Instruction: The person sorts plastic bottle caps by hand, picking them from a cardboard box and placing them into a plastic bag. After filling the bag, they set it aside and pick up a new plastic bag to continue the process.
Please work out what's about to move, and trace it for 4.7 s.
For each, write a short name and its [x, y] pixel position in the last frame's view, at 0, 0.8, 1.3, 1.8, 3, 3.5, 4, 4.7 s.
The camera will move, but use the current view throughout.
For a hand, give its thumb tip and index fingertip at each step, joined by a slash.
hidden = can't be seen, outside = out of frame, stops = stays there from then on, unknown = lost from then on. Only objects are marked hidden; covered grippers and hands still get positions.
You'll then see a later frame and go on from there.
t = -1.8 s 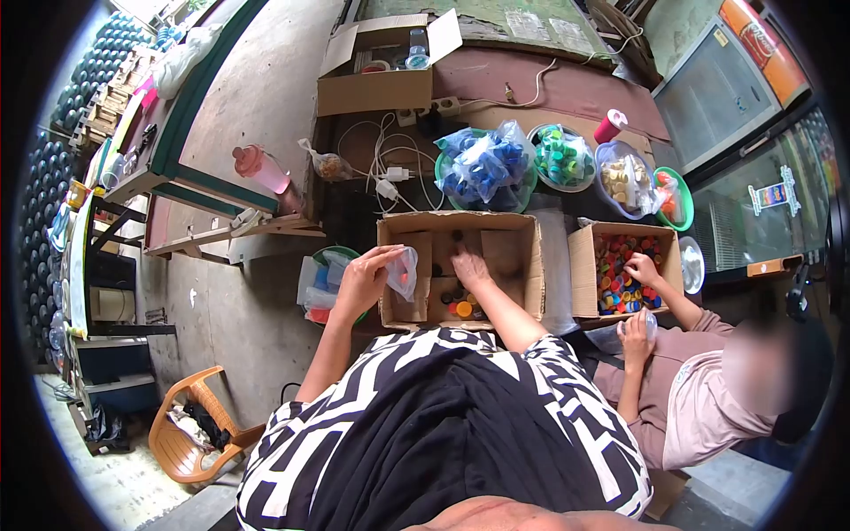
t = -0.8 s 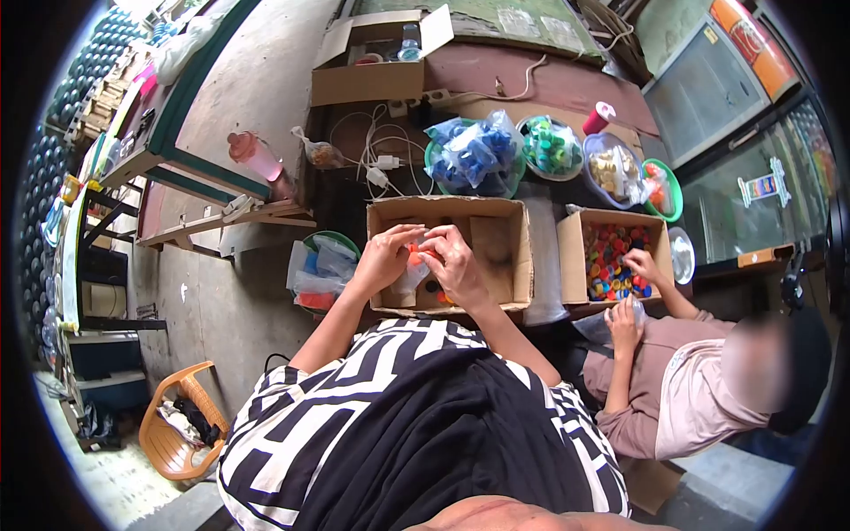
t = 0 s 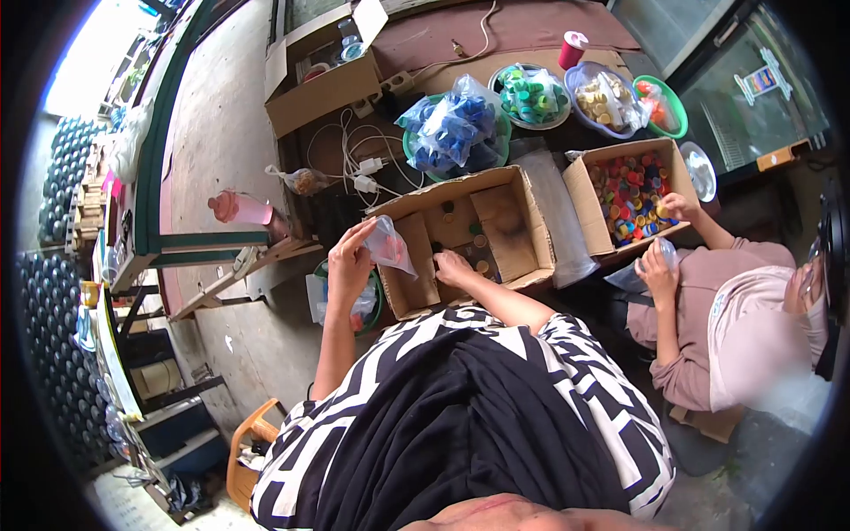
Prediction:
clear plastic bag: [388, 247] [396, 252] [397, 257] [404, 258] [421, 251] [413, 243] [427, 218] [440, 248]
left hand: [361, 244]/[377, 218] [373, 251]/[385, 224] [378, 251]/[389, 230] [385, 253]/[398, 232] [401, 248]/[416, 223] [391, 242]/[407, 215] [381, 244]/[391, 216] [423, 241]/[437, 207]
right hand: [439, 267]/[435, 261] [461, 270]/[456, 264] [457, 267]/[449, 260] [457, 272]/[451, 254] [459, 254]/[460, 250] [461, 270]/[455, 261] [459, 268]/[456, 261] [443, 227]/[450, 217]

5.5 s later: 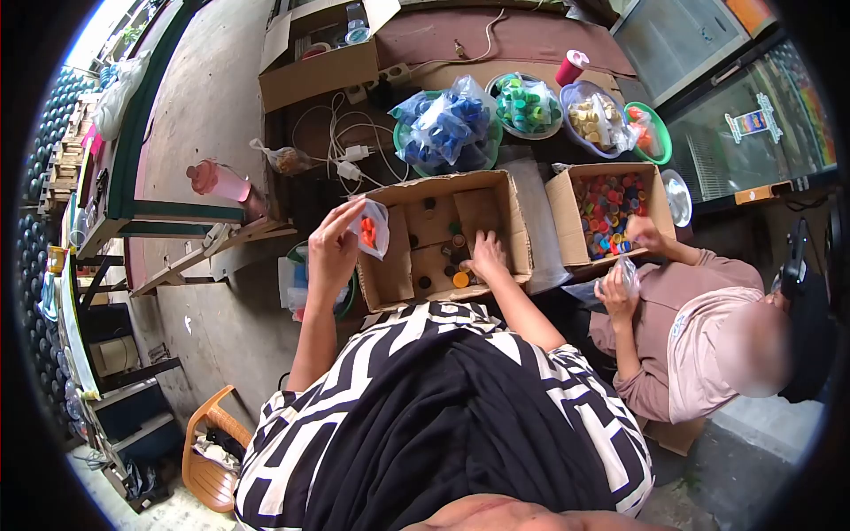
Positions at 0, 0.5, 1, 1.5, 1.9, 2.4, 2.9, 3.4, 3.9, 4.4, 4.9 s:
clear plastic bag: [372, 230] [382, 223] [381, 227] [379, 234] [381, 245] [388, 249] [402, 240] [394, 242] [386, 246] [415, 233] [417, 244]
handful of orange bottle caps: hidden hidden hidden hidden hidden hidden hidden [599, 215] [526, 223] [461, 216] [472, 224]
left hand: [345, 233]/[363, 197] [358, 224]/[377, 192] [356, 228]/[375, 197] [354, 233]/[372, 203] [356, 247]/[373, 216] [360, 249]/[378, 218] [375, 241]/[396, 212] [345, 242]/[353, 221] [348, 251]/[360, 228] [392, 236]/[412, 205] [396, 249]/[415, 220]
right hand: [470, 255]/[481, 234] [500, 233]/[497, 222] [470, 247]/[487, 229] [469, 259]/[488, 237] [557, 199]/[558, 196] [589, 224]/[591, 216] [585, 218]/[585, 214] [607, 206]/[603, 202] [532, 209]/[521, 209] [458, 213]/[459, 199] [451, 206]/[446, 202]

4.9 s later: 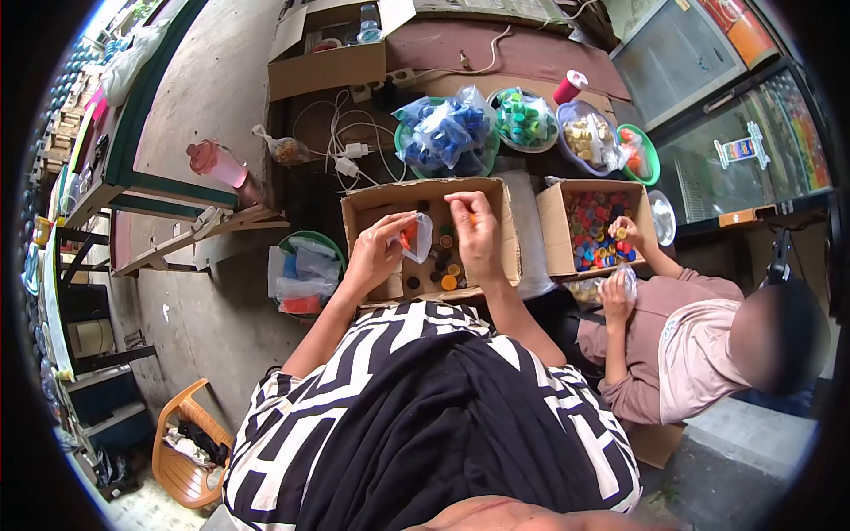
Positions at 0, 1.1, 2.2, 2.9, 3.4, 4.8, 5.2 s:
clear plastic bag: [416, 238] [382, 235] [365, 240] [364, 241] [350, 247] [403, 254] [407, 250]
red-orange bottle caps: hidden hidden hidden [584, 238] [506, 220] hidden hidden
left hand: [395, 241]/[416, 214] [339, 239]/[355, 208] [312, 245]/[319, 230] [311, 247]/[317, 231] [288, 250]/[295, 239] [336, 227]/[336, 220] [331, 230]/[333, 226]
right hand: [455, 200]/[450, 197] [549, 201]/[550, 201] [585, 237]/[586, 237] [586, 235]/[587, 232] [514, 211]/[505, 204] [465, 266]/[463, 259] [470, 255]/[469, 251]

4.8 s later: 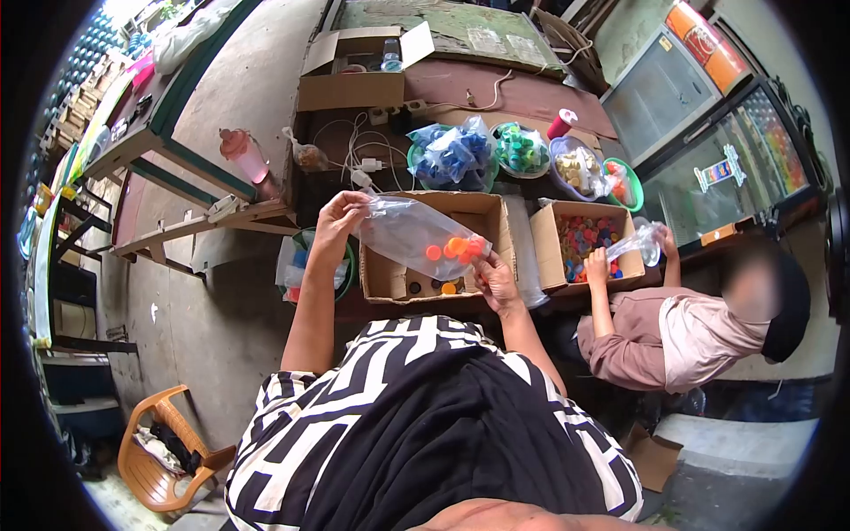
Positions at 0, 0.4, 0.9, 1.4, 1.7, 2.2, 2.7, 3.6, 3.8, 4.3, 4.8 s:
clear plastic bag: [420, 236] [422, 236] [422, 260] [421, 260] [421, 263] stops
left hand: [365, 203]/[365, 197] [356, 211]/[358, 208] [379, 249]/[384, 244] stops
right hand: [473, 254]/[471, 250] [477, 247]/[476, 244] [469, 269]/[473, 257] [462, 274]/[452, 251] [465, 281]/[454, 261] [460, 279]/[450, 259] [454, 284]/[439, 274] [450, 275]/[439, 253] [462, 276]/[451, 255] stops

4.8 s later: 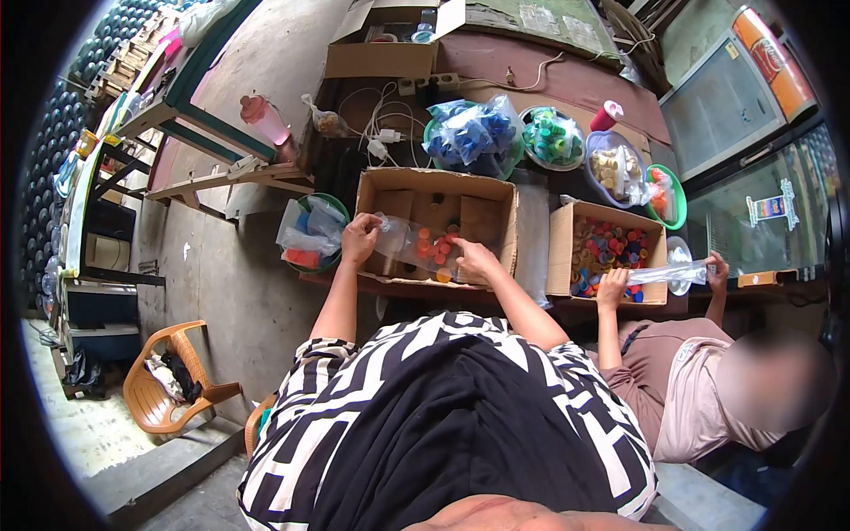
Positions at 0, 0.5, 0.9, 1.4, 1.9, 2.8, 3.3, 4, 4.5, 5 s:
clear plastic bag: [417, 246] [415, 241] [412, 240] [410, 243] [412, 238] [416, 243] [426, 244] [467, 238] [428, 242] [429, 241]
orange bottle cap: hidden hidden hidden [455, 259] [427, 218] hidden hidden hidden hidden hidden
left hand: [376, 224]/[379, 219] [377, 223]/[378, 217] [382, 227]/[381, 218] [386, 217]/[395, 211] [407, 223]/[421, 201] [395, 240]/[405, 211] [412, 245]/[425, 216] [461, 234]/[474, 208] [415, 240]/[425, 211] [415, 238]/[427, 211]
right hand: [458, 259]/[451, 235] [438, 271]/[433, 253] [429, 261]/[433, 253] [460, 241]/[452, 234] [434, 214]/[429, 200] [576, 227]/[580, 220] [591, 246]/[593, 237] [492, 241]/[493, 233] [573, 224]/[579, 233] [590, 212]/[599, 213]

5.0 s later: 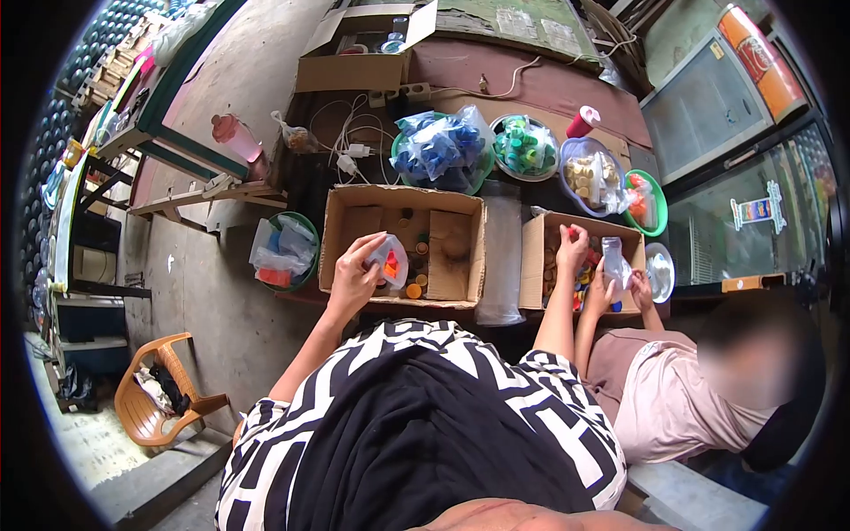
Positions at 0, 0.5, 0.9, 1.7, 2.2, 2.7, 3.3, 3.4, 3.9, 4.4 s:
clear plastic bag: [389, 263] [416, 262] [393, 264] [407, 267] [393, 263] [364, 268] stops
left hand: [375, 261]/[386, 233] [403, 254]/[425, 229] [378, 262]/[392, 232] [390, 265]/[406, 238] [374, 262]/[390, 234] [323, 260]/[333, 236] [313, 261]/[318, 240] [314, 257]/[320, 237] [316, 253]/[327, 232] [332, 255]/[343, 232]
right hand: [562, 223]/[572, 223] [435, 263]/[441, 246] [553, 280]/[552, 270] [515, 248]/[531, 236] [541, 250]/[543, 240] [570, 290]/[577, 282] [612, 268]/[603, 252] [612, 270]/[604, 255] [559, 292]/[571, 286] [559, 282]/[569, 280]

